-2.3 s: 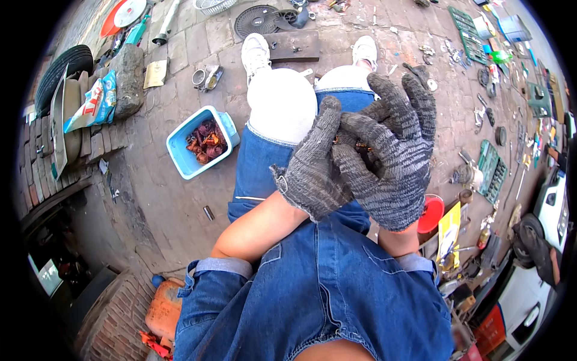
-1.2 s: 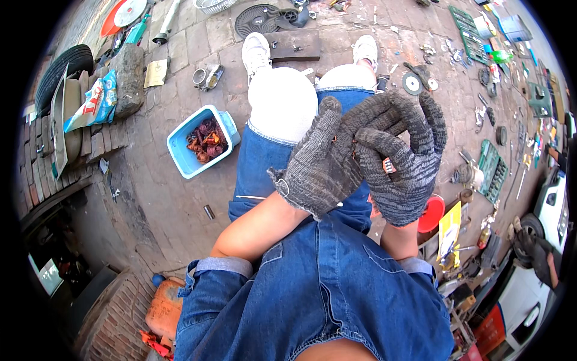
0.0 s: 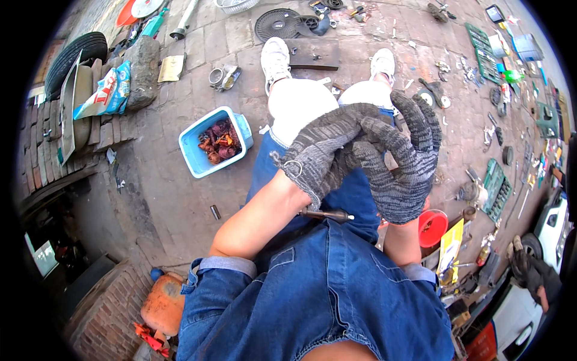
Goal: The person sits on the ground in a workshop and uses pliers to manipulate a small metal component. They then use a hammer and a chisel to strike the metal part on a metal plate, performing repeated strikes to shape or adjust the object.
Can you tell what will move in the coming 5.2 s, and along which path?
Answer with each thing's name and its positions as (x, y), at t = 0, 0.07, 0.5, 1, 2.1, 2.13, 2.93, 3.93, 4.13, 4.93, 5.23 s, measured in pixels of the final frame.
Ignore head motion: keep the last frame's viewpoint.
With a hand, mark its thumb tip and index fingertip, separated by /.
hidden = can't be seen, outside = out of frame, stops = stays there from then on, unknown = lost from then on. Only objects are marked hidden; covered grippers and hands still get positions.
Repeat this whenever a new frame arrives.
small black and brass metal component: (316, 57) (316, 57) (316, 57) (316, 57) (316, 57) (316, 57) (319, 59) (329, 36) (340, 32) (381, 95) (374, 115)
left hand: (353, 116)/(370, 111) (344, 105)/(360, 101) (290, 28)/(297, 28) (316, 46)/(314, 48) (296, 29)/(306, 41) (296, 29)/(305, 41) (298, 33)/(302, 45) (328, 45)/(324, 34) (336, 42)/(338, 25) (375, 122)/(372, 81) (358, 124)/(351, 97)
right hand: (367, 148)/(378, 123) (365, 144)/(376, 118) (403, 76)/(403, 63) (358, 46)/(355, 43) (336, 60)/(336, 55) (335, 61)/(333, 54) (322, 58)/(318, 45) (335, 46)/(332, 40) (348, 49)/(346, 35) (379, 118)/(384, 98) (399, 126)/(384, 109)

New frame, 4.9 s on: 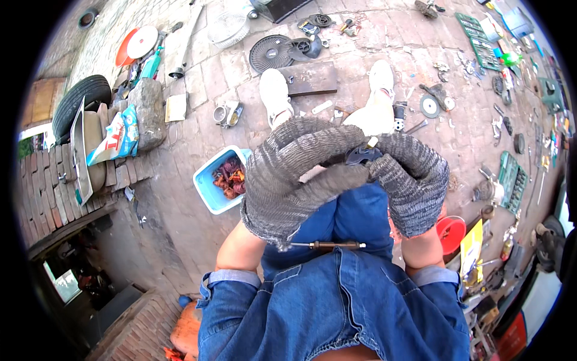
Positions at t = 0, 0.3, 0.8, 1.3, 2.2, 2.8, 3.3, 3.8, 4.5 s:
small black and brass metal component: (362, 153) (355, 178) (364, 181) (340, 180) (337, 215) (341, 194) (296, 118) (314, 97) (338, 131)
green-handled long-nose pliers: (358, 148) (358, 148) (358, 148) (358, 148) (358, 148) (358, 148) (358, 148) (376, 158) (415, 168)
left hand: (360, 179)/(352, 137) (343, 185)/(333, 159) (369, 201)/(352, 161) (333, 184)/(340, 151) (327, 215)/(332, 191) (359, 222)/(357, 162) (299, 132)/(283, 85) (321, 112)/(307, 69) (334, 144)/(339, 110)
right hand: (366, 169)/(370, 145) (385, 178)/(370, 160) (369, 190)/(375, 167) (354, 210)/(361, 177) (345, 223)/(352, 207) (346, 206)/(358, 192) (433, 151)/(432, 148) (367, 166)/(379, 170) (404, 180)/(407, 170)

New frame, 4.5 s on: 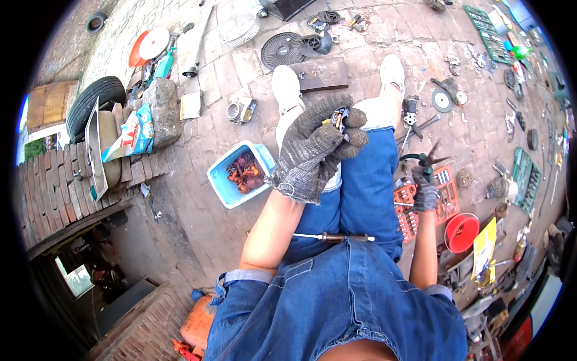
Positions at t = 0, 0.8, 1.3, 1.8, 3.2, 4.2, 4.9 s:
small black and brass metal component: (338, 119) (352, 166) (344, 162) (335, 163) (337, 164) (346, 153) (350, 169)
green-handled long-nose pliers: (426, 161) (413, 173) (388, 188) (385, 190) (374, 203) (374, 197) (378, 205)
left hand: (334, 132)/(341, 99) (375, 185)/(363, 140) (359, 182)/(352, 141) (347, 174)/(349, 139) (345, 180)/(344, 148) (345, 169)/(337, 150) (345, 176)/(343, 188)
right hand: (415, 173)/(418, 164) (408, 203)/(396, 182) (386, 218)/(387, 199) (377, 220)/(384, 203) (368, 228)/(366, 234) (365, 223)/(358, 226) (372, 230)/(366, 238)

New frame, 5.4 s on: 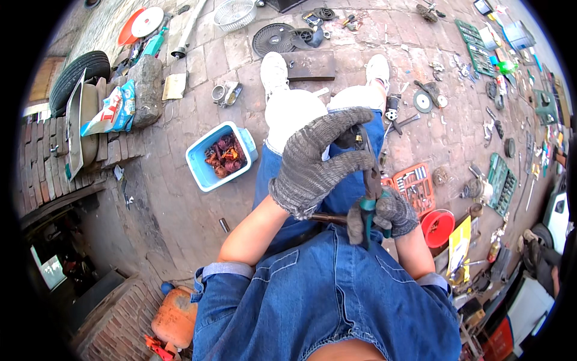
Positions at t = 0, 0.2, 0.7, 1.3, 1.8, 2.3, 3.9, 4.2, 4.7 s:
small black and brass metal component: (352, 138) (342, 140) (335, 132) (342, 129) (347, 140) (342, 132) (348, 144) (336, 138) (351, 136)
green-handled long-nose pliers: (372, 188) (368, 182) (376, 180) (374, 172) (367, 173) (377, 170) (377, 166) (372, 165) (363, 182)
left hand: (368, 168)/(363, 118) (360, 161)/(355, 123) (344, 144)/(338, 111) (351, 148)/(346, 110) (331, 136)/(345, 127) (327, 130)/(342, 117) (355, 157)/(352, 123) (349, 147)/(344, 118) (339, 135)/(348, 121)
right hand: (375, 207)/(371, 219) (364, 203)/(357, 204) (372, 200)/(364, 197) (362, 196)/(367, 187) (364, 188)/(376, 175) (365, 189)/(375, 173) (368, 176)/(381, 166) (366, 178)/(379, 168) (352, 204)/(349, 207)

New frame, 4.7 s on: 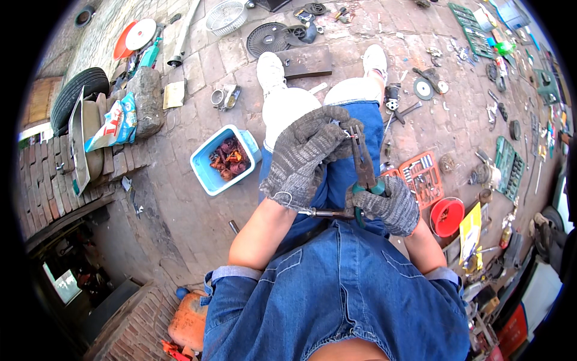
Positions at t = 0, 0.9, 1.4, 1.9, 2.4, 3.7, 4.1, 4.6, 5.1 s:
small black and brass metal component: (346, 130) (355, 132) (385, 98) (391, 106) (388, 109) (371, 102) (365, 101) (357, 101) hidden
green-handled long-nose pliers: (365, 176) (399, 175) (401, 176) (395, 174) (392, 174) (364, 149) (372, 141) (389, 146) (414, 113)
left hand: (334, 130)/(343, 115) (348, 138)/(356, 108) (382, 107)/(387, 91) (383, 114)/(388, 94) (383, 119)/(391, 100) (357, 87)/(360, 77) (359, 83)/(361, 73) (356, 106)/(352, 83) (254, 71)/(249, 61)
right hand: (354, 199)/(352, 201) (391, 199)/(377, 184) (392, 198)/(378, 180) (384, 200)/(373, 192) (383, 196)/(373, 196) (358, 166)/(365, 159) (364, 158)/(367, 160) (385, 159)/(375, 159) (406, 124)/(410, 129)

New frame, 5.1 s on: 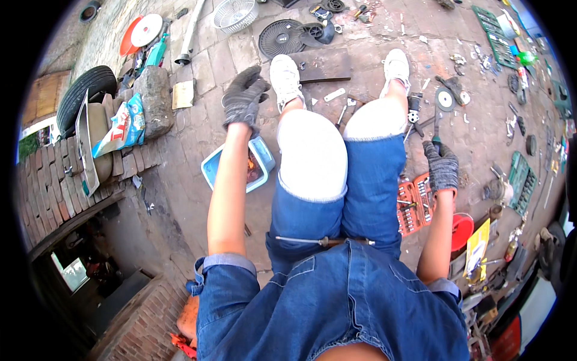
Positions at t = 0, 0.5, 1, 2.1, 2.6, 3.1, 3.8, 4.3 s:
green-handled long-nose pliers: (436, 135) hidden hidden (375, 144) (375, 144) (375, 144) (375, 144) hidden
brown-handled screwdriver (chisel): (325, 242) (325, 242) (325, 242) (428, 67) (385, 78) (373, 65) stops
rusty hammer: hidden (355, 133) (355, 133) (355, 133) (355, 133) (363, 137) (367, 43) (358, 91)
left hand: (266, 82)/(260, 69) (303, 63)/(303, 57) (289, 62)/(283, 53) (205, 103)/(203, 86) (294, 113)/(296, 100) (296, 125)/(300, 114) (312, 75)/(315, 71) (307, 75)/(309, 71)
right hand: (426, 145)/(430, 149) (391, 164)/(397, 165) (425, 158)/(431, 151) (432, 85)/(438, 76) (391, 80)/(390, 71) (354, 131)/(366, 136) (370, 34)/(359, 48) (347, 94)/(350, 94)

